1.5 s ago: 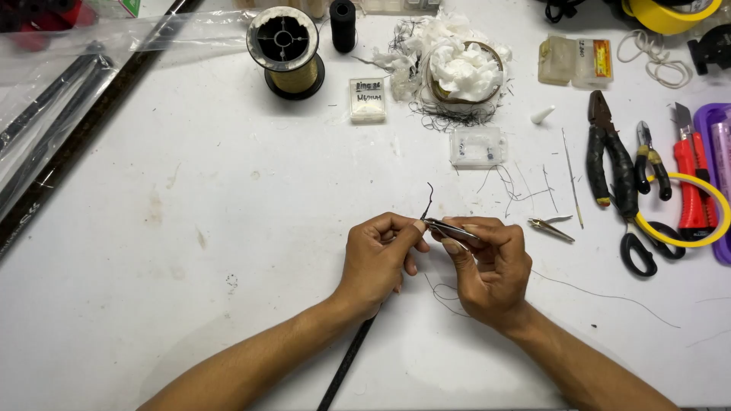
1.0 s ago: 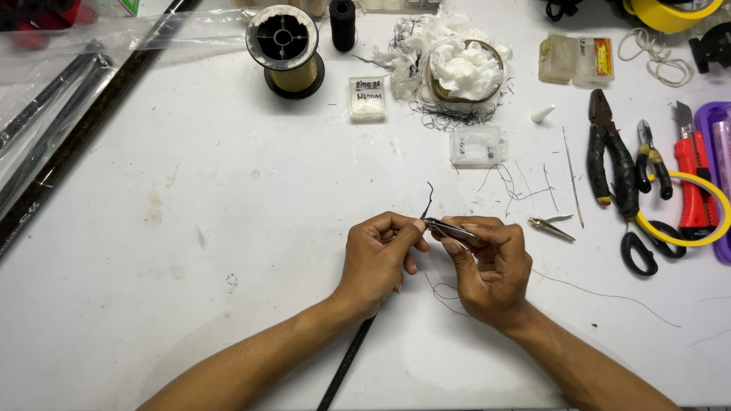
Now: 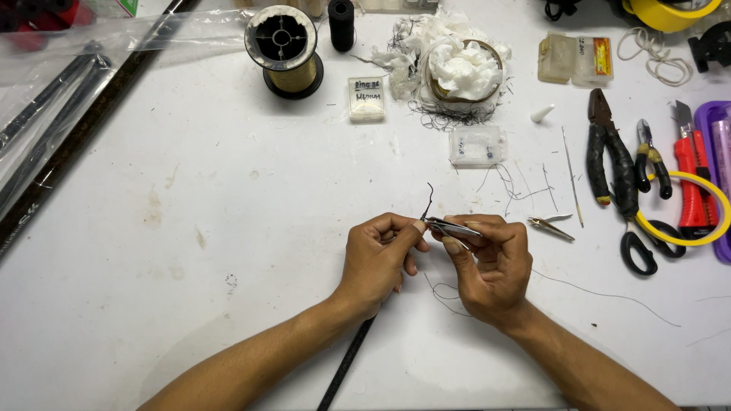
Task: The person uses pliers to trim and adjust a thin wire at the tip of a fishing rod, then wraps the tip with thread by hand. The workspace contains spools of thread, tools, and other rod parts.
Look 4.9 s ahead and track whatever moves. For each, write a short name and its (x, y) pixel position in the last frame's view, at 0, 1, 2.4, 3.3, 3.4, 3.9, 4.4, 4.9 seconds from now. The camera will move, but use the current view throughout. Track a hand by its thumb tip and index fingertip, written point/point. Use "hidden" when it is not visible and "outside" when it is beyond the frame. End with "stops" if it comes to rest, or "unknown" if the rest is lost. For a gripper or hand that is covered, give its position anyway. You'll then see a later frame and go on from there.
black telescopic fishing rod: (368, 323) (368, 323) (367, 324) (342, 370) (341, 371) (347, 355) (340, 364) (346, 356)
silver nail clipper: (455, 227) (470, 218) (473, 219) (479, 242) (479, 243) (459, 261) hidden hidden
left hand: (421, 224)/(427, 231) (419, 224)/(430, 228) (419, 223)/(427, 225) (426, 289)/(432, 311) (425, 290)/(430, 312) (412, 271)/(422, 275) (405, 276)/(414, 277) (374, 252)/(399, 259)
right hand: (450, 241)/(470, 227) (465, 235)/(491, 216) (470, 231)/(491, 204) (491, 225)/(486, 216) (491, 226)/(486, 223) (456, 243)/(439, 228) (417, 255)/(404, 262) (417, 209)/(413, 219)

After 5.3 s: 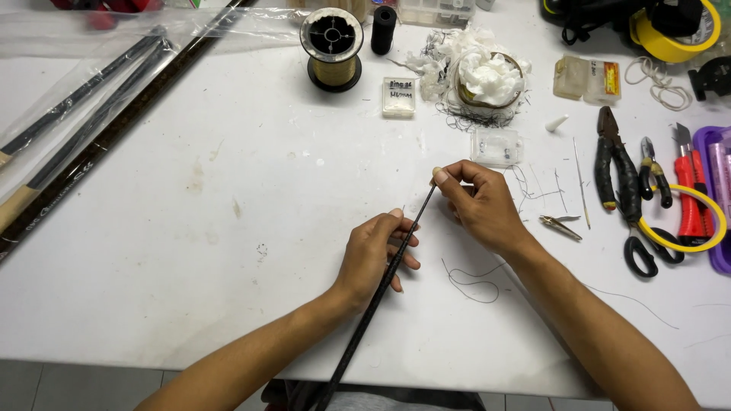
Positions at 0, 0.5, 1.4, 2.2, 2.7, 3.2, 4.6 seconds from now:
black telescopic fishing rod: (372, 306) (366, 299) (348, 279) (340, 269) (340, 270) (340, 271) (369, 268)
silver nail clipper: hidden hidden (443, 159) (421, 156) (413, 160) (413, 162) (533, 139)
left hand: (397, 210)/(417, 231) (410, 192)/(414, 210) (383, 180)/(383, 172) (369, 174)/(373, 162) (369, 177)/(374, 165) (369, 177)/(374, 165) (413, 184)/(421, 172)
right hand: (439, 176)/(435, 189) (422, 168)/(419, 180) (416, 150)/(423, 144) (420, 160)/(431, 143) (413, 165)/(426, 153) (415, 165)/(426, 155) (532, 142)/(550, 137)

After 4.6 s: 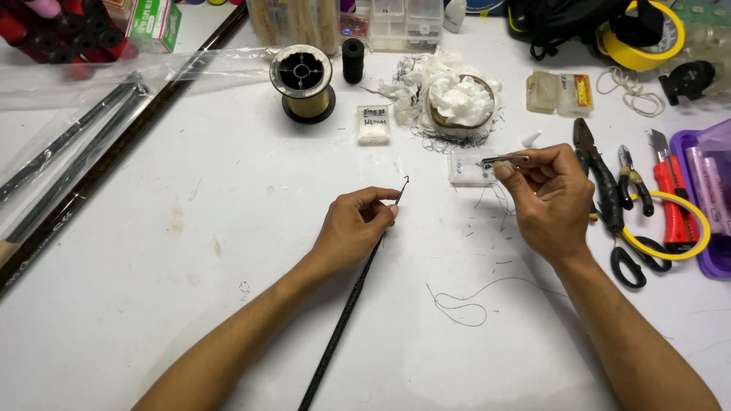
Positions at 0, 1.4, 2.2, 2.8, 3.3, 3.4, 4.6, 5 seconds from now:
black telescopic fishing rod: (352, 300) (367, 286) (367, 287) (381, 282) (387, 275) (390, 271) (392, 260) (392, 262)
silver nail clipper: (504, 161) (484, 164) (481, 178) (455, 194) (462, 187) (464, 188) (464, 202) (464, 202)
left hand: (391, 212)/(398, 199) (403, 206)/(410, 194) (406, 205)/(411, 202) (423, 208)/(426, 205) (430, 200)/(432, 200) stops
right hand: (503, 165)/(521, 158) (482, 169)/(492, 162) (480, 185)/(498, 176) (451, 204)/(471, 195) (458, 196)/(475, 189) (459, 199)/(480, 193) (463, 216)/(487, 203) (463, 216)/(487, 204)

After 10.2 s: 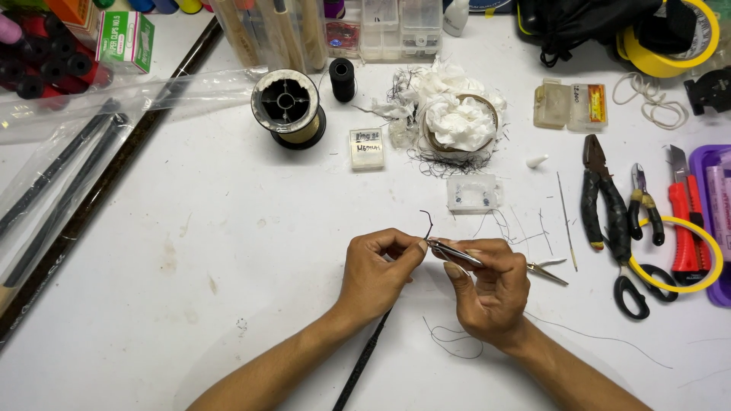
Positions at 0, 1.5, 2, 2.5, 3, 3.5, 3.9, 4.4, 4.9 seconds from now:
black telescopic fishing rod: (380, 324) (381, 326) (364, 321) (357, 322) (360, 323) (364, 323) (366, 311) (357, 316) (350, 322)
silver nail clipper: (456, 255) (465, 245) (443, 278) (447, 288) (448, 300) stops
left hand: (424, 243)/(428, 254) (427, 244)/(431, 250) (405, 234)/(408, 237) (395, 228)/(396, 234) (400, 233)/(401, 225) (403, 236)/(410, 221) (399, 236)/(400, 216) (395, 224)/(395, 213) (388, 221)/(390, 208)
right hand: (452, 268)/(477, 257) (459, 263)/(488, 250) (433, 287)/(446, 283) (434, 295)/(453, 287) (450, 293)/(465, 282) (467, 293)/(479, 286) (510, 275)/(516, 263) (407, 373)/(398, 334) (321, 406)/(326, 378)

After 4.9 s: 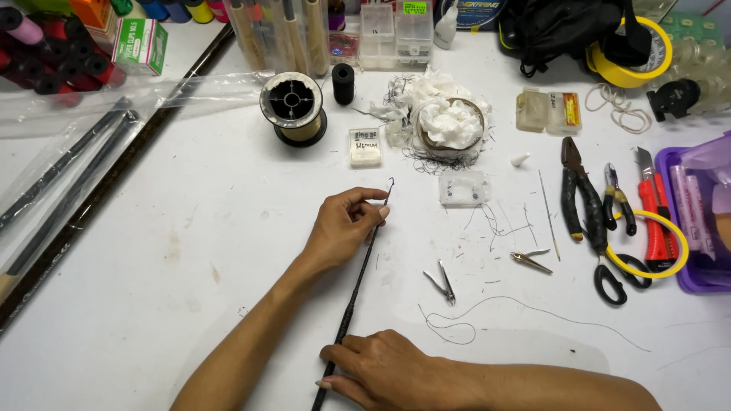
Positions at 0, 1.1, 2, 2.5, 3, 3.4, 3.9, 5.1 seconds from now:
black telescopic fishing rod: (352, 303) (336, 270) (336, 274) (346, 265) stops
left hand: (387, 209)/(388, 199) (361, 173)/(353, 164) (336, 176)/(329, 178) (317, 199)/(317, 200) (313, 210)/(319, 211) (408, 236)/(409, 232) (429, 245)/(432, 246) (373, 227)/(390, 228)
right hand: (324, 382)/(328, 359) (317, 306)/(325, 298) (316, 305)/(322, 287) (409, 270)/(410, 244) (592, 109)/(597, 97) (469, 232)/(450, 225) (455, 257)/(440, 252) (589, 134)/(591, 102)

